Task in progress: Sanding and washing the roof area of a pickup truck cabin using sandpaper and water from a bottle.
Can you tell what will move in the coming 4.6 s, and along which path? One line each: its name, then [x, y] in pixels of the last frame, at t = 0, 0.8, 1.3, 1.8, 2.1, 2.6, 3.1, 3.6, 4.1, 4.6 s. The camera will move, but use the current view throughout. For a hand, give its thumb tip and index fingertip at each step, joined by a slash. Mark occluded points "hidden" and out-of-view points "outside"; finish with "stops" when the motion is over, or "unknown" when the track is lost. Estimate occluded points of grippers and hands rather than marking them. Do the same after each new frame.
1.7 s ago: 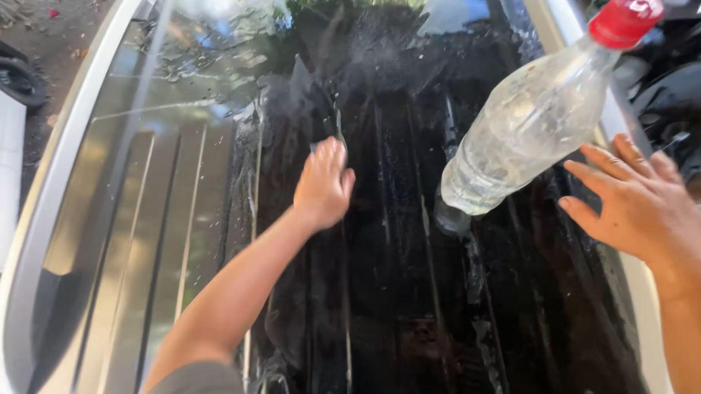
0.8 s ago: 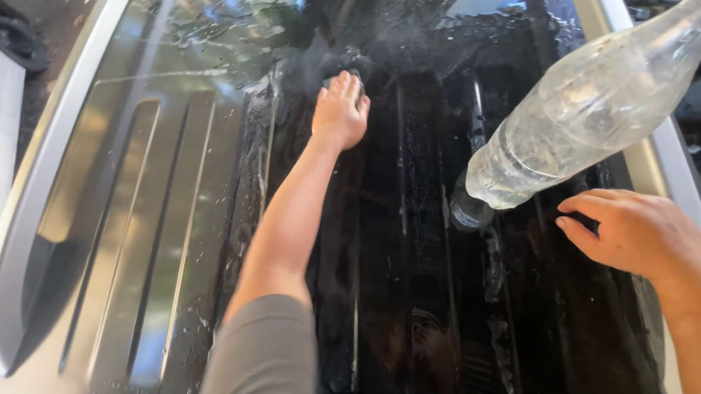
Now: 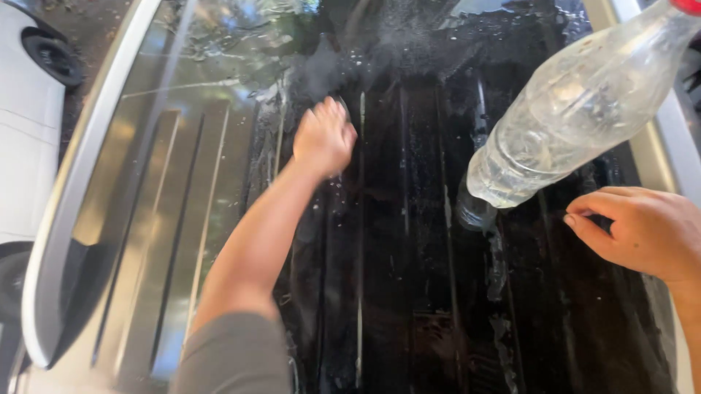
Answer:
folded dark gray sandpaper: [332, 111] [368, 164] [358, 143] [363, 154] [352, 75] [334, 66] [350, 84] [346, 100] [334, 95] [329, 94]
left hand: [352, 129]/[339, 114] [380, 190]/[376, 158] [372, 169]/[367, 137] [371, 183]/[373, 150] [376, 101]/[363, 74] [360, 84]/[345, 57] [372, 99]/[356, 73] [366, 112]/[349, 86] [351, 110]/[338, 86] [349, 107]/[338, 82]
right hand: [563, 219]/[572, 216] [578, 219]/[585, 220] [566, 210]/[574, 207] [584, 221]/[592, 219] [587, 221]/[593, 220] [590, 210]/[598, 210] [572, 210]/[583, 207] [572, 205]/[584, 203] [571, 202]/[583, 202] [572, 209]/[586, 210]

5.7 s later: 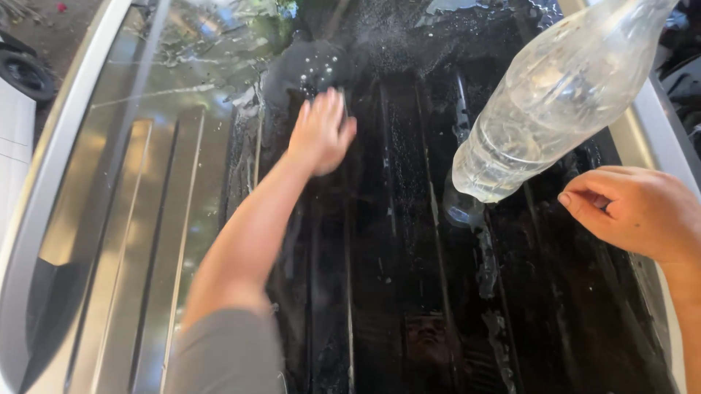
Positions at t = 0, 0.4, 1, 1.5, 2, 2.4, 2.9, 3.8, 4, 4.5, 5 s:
folded dark gray sandpaper: [331, 104] [375, 141] [299, 71] [289, 68] [260, 122] [262, 191] [271, 173] [279, 91] [289, 151] [275, 108] [271, 94]
left hand: [353, 123]/[336, 93] [385, 172]/[382, 133] [318, 72]/[299, 59] [311, 74]/[292, 51] [283, 142]/[270, 106] [277, 211]/[267, 167] [291, 197]/[286, 160] [299, 100]/[288, 75] [305, 178]/[296, 141] [290, 122]/[283, 93] [290, 97]/[275, 76]
right hand: [561, 196]/[571, 193] [570, 200]/[580, 198] [608, 189]/[614, 187] [625, 193]/[630, 190] [609, 197]/[617, 201] [590, 209]/[592, 204] [589, 205]/[590, 200] [571, 198]/[575, 194] [575, 208]/[574, 202] [587, 199]/[589, 196] [593, 212]/[596, 210]

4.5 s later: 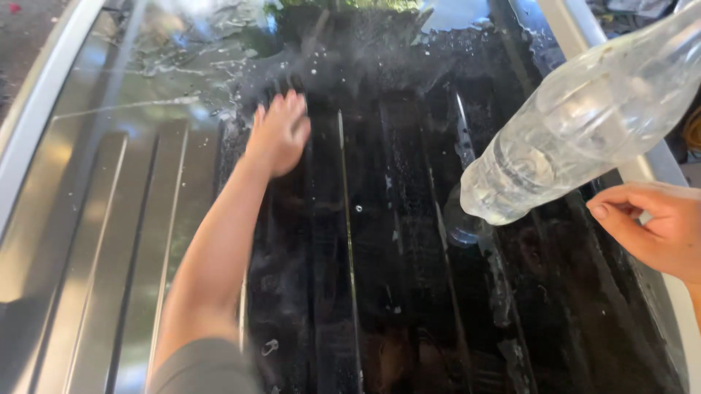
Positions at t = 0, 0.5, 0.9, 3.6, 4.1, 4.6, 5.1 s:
clear plastic water bottle with red cap: [575, 123] [575, 123] [575, 123] hidden hidden outside outside
folded dark gray sandpaper: [291, 112] [285, 97] [275, 240] outside outside outside outside
left hand: [307, 126]/[299, 97] [305, 101]/[289, 80] [302, 262]/[290, 219] outside outside outside outside
right hand: [598, 204]/[599, 201] [600, 216]/[603, 214] [578, 216]/[581, 214] unknown

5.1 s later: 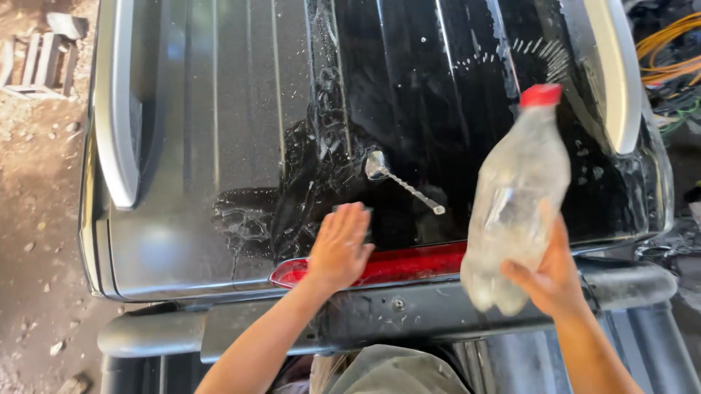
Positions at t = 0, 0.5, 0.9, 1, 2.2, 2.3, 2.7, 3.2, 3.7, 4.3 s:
clear plastic water bottle with red cap: [515, 208] [542, 172] [559, 94] stops
folded dark gray sandpaper: [352, 219] [354, 234] [384, 260] [384, 274] [395, 310] [395, 310] [384, 297] [432, 214] [443, 154] [377, 176]
left hand: [374, 243]/[367, 207] [372, 257]/[367, 219] [401, 282]/[383, 254] [406, 299]/[387, 270] [403, 335]/[386, 303] [403, 334]/[385, 302] [385, 320]/[384, 294] [363, 216]/[363, 203] [350, 152]/[350, 125] [350, 156]/[349, 126]
right hand: [502, 262]/[532, 204] [479, 199]/[555, 187] [467, 238]/[503, 218] [441, 268]/[459, 242] [394, 317]/[405, 281] [395, 319]/[406, 280] [391, 296]/[401, 269] [438, 236]/[439, 204] [405, 173]/[422, 144] [364, 186]/[382, 158]

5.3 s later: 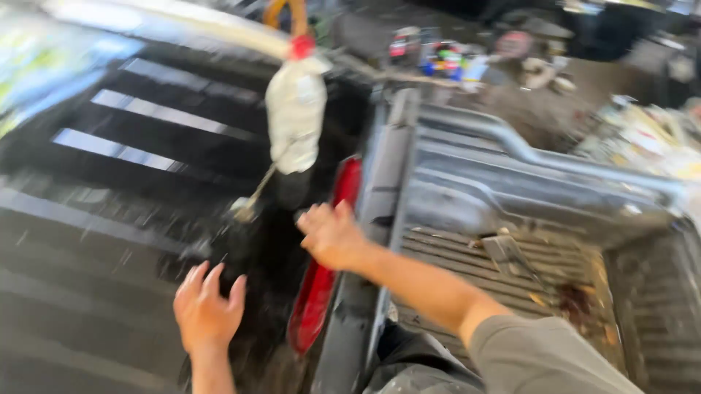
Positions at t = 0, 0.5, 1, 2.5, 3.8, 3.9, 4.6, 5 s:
folded dark gray sandpaper: [308, 220] [288, 240] [274, 269] [256, 275] [292, 223] [292, 220] [293, 237] [283, 272]
left hand: [239, 277]/[216, 262] [242, 263]/[215, 250] [236, 272]/[213, 260] [225, 274]/[208, 264] [228, 272]/[209, 263] stops
right hand: [304, 247]/[303, 228] [298, 271]/[293, 240] [289, 284]/[276, 256] [270, 291]/[254, 259] [289, 265]/[291, 227] [284, 250]/[294, 214] [293, 265]/[297, 227] [291, 291]/[289, 252]

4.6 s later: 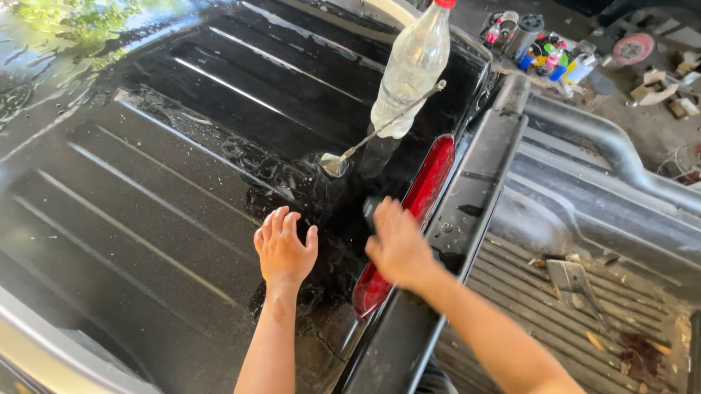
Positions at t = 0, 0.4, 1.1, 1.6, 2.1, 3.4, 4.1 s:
folded dark gray sandpaper: [377, 211] [359, 241] [351, 238] [356, 216] [379, 174] [379, 236] [339, 214]
left hand: [312, 228]/[298, 215] [314, 224]/[298, 212] [317, 228]/[302, 214] [318, 225]/[303, 212] [320, 225]/[305, 211] [340, 233]/[315, 205] [359, 226]/[353, 222]
right hand: [370, 238]/[382, 203] [362, 262]/[369, 225] [356, 255]/[364, 214] [363, 235]/[367, 198] [374, 199]/[374, 172] [391, 245]/[380, 232] [408, 123]/[457, 87]

